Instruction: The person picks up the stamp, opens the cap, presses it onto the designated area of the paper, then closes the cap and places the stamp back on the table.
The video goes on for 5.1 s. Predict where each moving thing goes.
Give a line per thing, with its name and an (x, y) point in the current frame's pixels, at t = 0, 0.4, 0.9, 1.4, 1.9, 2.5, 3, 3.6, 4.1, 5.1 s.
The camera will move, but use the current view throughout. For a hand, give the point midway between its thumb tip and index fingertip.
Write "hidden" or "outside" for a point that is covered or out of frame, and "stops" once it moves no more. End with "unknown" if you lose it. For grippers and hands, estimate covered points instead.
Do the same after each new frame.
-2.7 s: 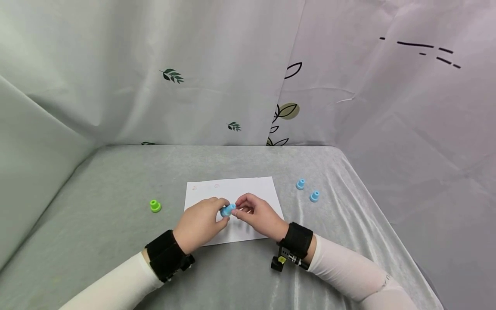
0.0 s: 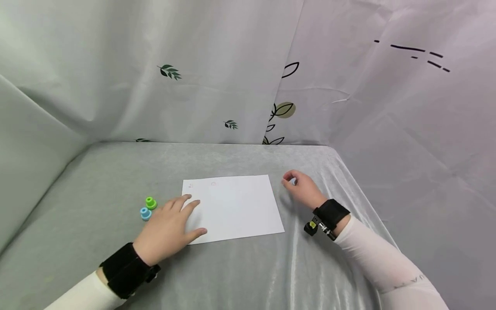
light blue stamp: (295, 182) (295, 182) (295, 181) (294, 175) (263, 190) (240, 209) (239, 209) (248, 205) (251, 205) (252, 202)
light blue round stamp cap: (296, 185) (296, 185) (294, 184) (291, 179) (260, 193) (235, 213) (234, 213) (207, 211) (169, 213) hidden
left hand: (195, 218) (202, 216) (201, 214) (200, 213) (213, 206) (235, 214) (233, 214) (202, 216) (167, 221) (178, 222)
right hand: (281, 181) (292, 177) (293, 182) (291, 176) (259, 192) (236, 214) (233, 214) (244, 209) (247, 209) (248, 206)

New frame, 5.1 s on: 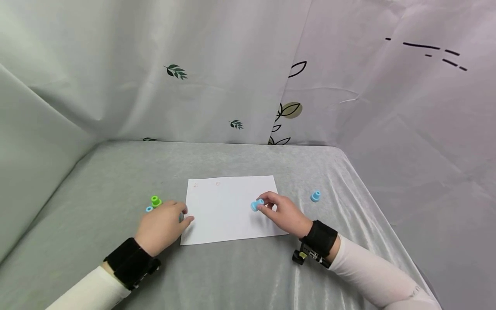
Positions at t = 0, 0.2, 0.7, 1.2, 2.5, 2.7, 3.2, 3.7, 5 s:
light blue stamp: (257, 204) (257, 199) (254, 182) (243, 178) (239, 179) (239, 178) (240, 177) (246, 177) (258, 213)
left hand: (183, 222) (200, 220) (235, 222) (240, 222) (240, 223) (240, 224) (240, 223) (239, 221) (180, 212)
right hand: (253, 207) (253, 202) (250, 184) (239, 177) (236, 183) (237, 183) (236, 183) (240, 179) (254, 218)

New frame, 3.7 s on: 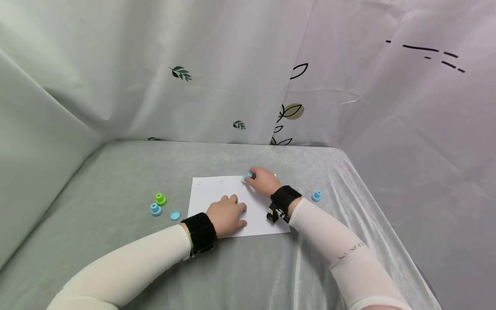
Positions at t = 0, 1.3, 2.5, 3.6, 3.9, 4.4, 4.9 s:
light blue stamp: (248, 177) (259, 211) (259, 212) (246, 211) (247, 210) (246, 213) (244, 217)
light blue round stamp cap: (175, 215) hidden (182, 208) (239, 214) (240, 215) (242, 217) (240, 220)
left hand: (241, 219) (184, 210) (177, 214) (238, 211) (239, 211) (240, 213) (240, 215)
right hand: (243, 179) (255, 215) (254, 216) (239, 214) (240, 214) (240, 218) (239, 222)

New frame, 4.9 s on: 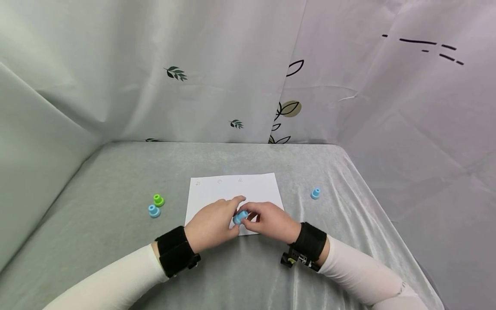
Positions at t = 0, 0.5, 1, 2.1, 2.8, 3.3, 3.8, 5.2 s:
light blue stamp: (241, 216) (239, 215) (232, 215) (175, 206) (171, 209) hidden hidden hidden
light blue round stamp cap: (237, 220) (235, 219) (231, 221) (176, 211) (171, 212) hidden hidden hidden
left hand: (237, 215) (235, 214) (230, 222) (171, 209) (164, 212) (178, 203) (199, 206) (201, 207)
right hand: (236, 222) (239, 219) (239, 221) (259, 211) (268, 213) (268, 206) (277, 199) (307, 189)

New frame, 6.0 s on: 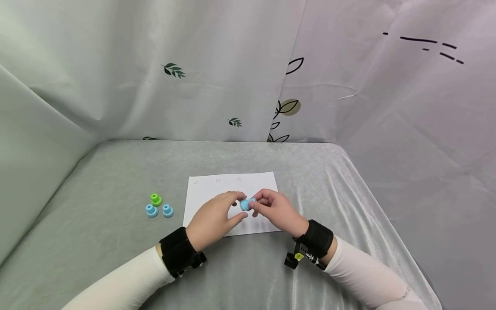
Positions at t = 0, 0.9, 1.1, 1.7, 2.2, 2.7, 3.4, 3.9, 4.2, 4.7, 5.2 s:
light blue stamp: (247, 204) (247, 207) (247, 206) (257, 203) (266, 201) (274, 200) (277, 196) (272, 184) (266, 177) stops
light blue round stamp cap: (243, 205) (241, 207) (234, 207) (213, 207) (181, 209) (161, 219) (162, 223) stops
left hand: (242, 209) (239, 210) (238, 206) (208, 214) (179, 218) (161, 227) (163, 228) (217, 212) (241, 215) (246, 223) (247, 224)
right hand: (246, 207) (243, 210) (244, 209) (253, 206) (263, 204) (271, 202) (273, 198) (269, 184) (263, 178) stops

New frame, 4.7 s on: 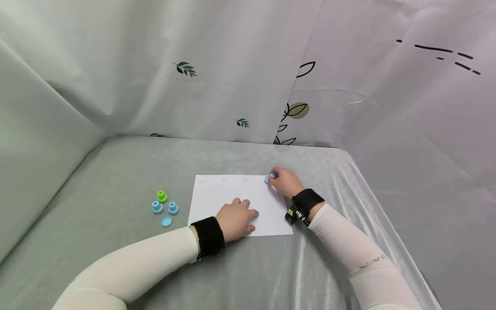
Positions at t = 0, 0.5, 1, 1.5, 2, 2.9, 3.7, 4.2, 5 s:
light blue stamp: (269, 177) (270, 178) (269, 176) (269, 176) (271, 176) (277, 186) (258, 210) (259, 210) (260, 213)
left hand: (252, 225) (253, 225) (253, 225) (253, 224) (253, 222) (236, 213) (177, 213) (171, 210) (162, 227)
right hand: (266, 178) (267, 178) (265, 180) (265, 181) (266, 180) (273, 187) (254, 213) (255, 214) (254, 217)

